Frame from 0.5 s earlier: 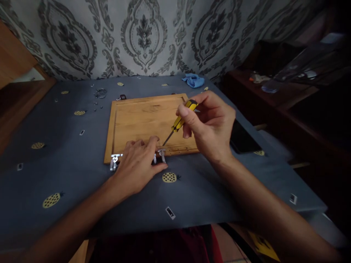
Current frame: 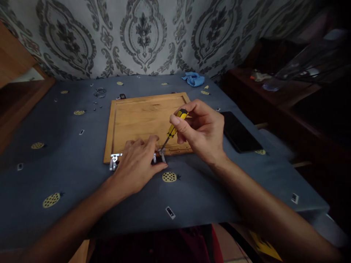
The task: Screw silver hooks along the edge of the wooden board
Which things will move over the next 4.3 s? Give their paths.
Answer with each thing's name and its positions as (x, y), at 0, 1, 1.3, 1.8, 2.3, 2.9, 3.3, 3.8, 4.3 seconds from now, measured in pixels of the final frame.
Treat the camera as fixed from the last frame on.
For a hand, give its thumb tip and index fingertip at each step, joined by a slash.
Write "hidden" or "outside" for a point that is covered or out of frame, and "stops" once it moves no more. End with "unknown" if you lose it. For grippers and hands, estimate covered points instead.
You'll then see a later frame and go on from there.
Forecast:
right hand: (166, 120)/(180, 119) (169, 115)/(187, 119) (167, 116)/(176, 117) (171, 115)/(183, 124) (168, 121)/(180, 126) (164, 137)/(173, 135) (163, 135)/(178, 132) (162, 134)/(179, 133) (165, 127)/(180, 131)

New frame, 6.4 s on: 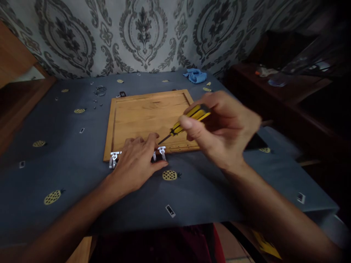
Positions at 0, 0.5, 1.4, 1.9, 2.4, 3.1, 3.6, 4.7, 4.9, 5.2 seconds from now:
yellow and black screwdriver: (183, 125) (176, 128) (172, 130) (173, 133) (179, 114) (170, 138) (184, 135) stops
right hand: (169, 122)/(191, 126) (167, 120)/(185, 128) (159, 128)/(182, 132) (161, 129)/(181, 136) (183, 100)/(189, 105) (172, 141)/(170, 142) (165, 150)/(157, 146) (164, 152)/(159, 150) stops

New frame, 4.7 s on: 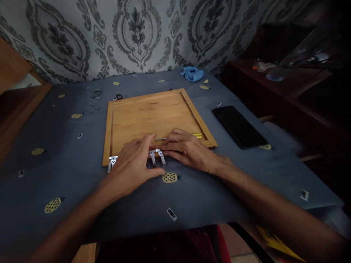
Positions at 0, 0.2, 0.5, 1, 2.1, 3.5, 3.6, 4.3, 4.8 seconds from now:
yellow and black screwdriver: (182, 137) (182, 137) (182, 137) (182, 137) (188, 122) (170, 133) (170, 133) (184, 124) (180, 121)
left hand: (162, 169)/(156, 137) (163, 168)/(157, 137) (163, 166)/(157, 138) (162, 163)/(159, 141) (162, 163)/(159, 141) (162, 163)/(159, 145) (162, 163)/(159, 145) (163, 163)/(158, 140) (161, 163)/(159, 140)
right hand: (162, 154)/(158, 152) (162, 154)/(159, 153) (162, 154)/(158, 152) (163, 153)/(159, 152) (184, 121)/(192, 122) (158, 140)/(171, 143) (158, 140)/(172, 143) (172, 127)/(181, 134) (178, 110)/(181, 115)

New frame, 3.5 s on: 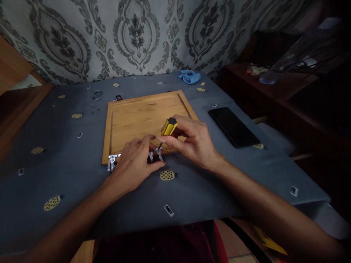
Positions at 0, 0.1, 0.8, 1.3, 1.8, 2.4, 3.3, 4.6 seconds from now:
yellow and black screwdriver: (167, 131) (167, 132) (180, 122) (177, 120) (168, 122) (167, 125) stops
small silver screw: hidden hidden hidden hidden hidden hidden (97, 101) (157, 149)
left hand: (160, 161)/(157, 143) (160, 161)/(157, 143) (161, 161)/(157, 139) (159, 161)/(157, 139) (164, 163)/(156, 144) (168, 160)/(157, 148) (165, 161)/(157, 149) (161, 161)/(156, 147)
right hand: (156, 138)/(168, 141) (155, 138)/(169, 141) (169, 125)/(178, 132) (175, 110)/(178, 115) (175, 111)/(183, 128) (104, 115)/(104, 109) (95, 109)/(96, 103) (160, 149)/(158, 147)

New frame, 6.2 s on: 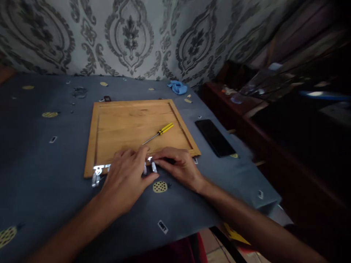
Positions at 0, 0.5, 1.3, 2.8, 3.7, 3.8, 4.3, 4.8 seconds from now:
right hand: (153, 162)/(149, 160) (155, 160)/(150, 161) (154, 154)/(147, 157) (157, 159)/(156, 159) (154, 159)/(149, 159) (153, 159)/(149, 159) (157, 158)/(155, 159) (155, 161)/(154, 163)

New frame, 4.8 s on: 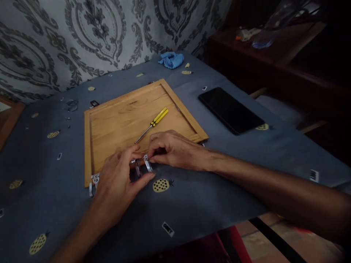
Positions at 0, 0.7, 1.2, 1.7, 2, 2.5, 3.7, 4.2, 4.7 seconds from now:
yellow and black screwdriver: (153, 124) (153, 124) (152, 126) (151, 125) (151, 120) (163, 123) (159, 138) (147, 135) (144, 134)
left hand: (148, 170)/(141, 150) (150, 169)/(149, 160) (149, 170)/(147, 163) (149, 171)/(147, 163) (149, 170)/(147, 163) (149, 171)/(143, 156) stops
right hand: (148, 159)/(147, 161) (148, 159)/(147, 162) (157, 130)/(148, 127) (166, 123)/(161, 122) (157, 119)/(160, 117) (157, 104)/(169, 115) (143, 145)/(158, 139) (129, 150)/(133, 132) (120, 151)/(142, 135)

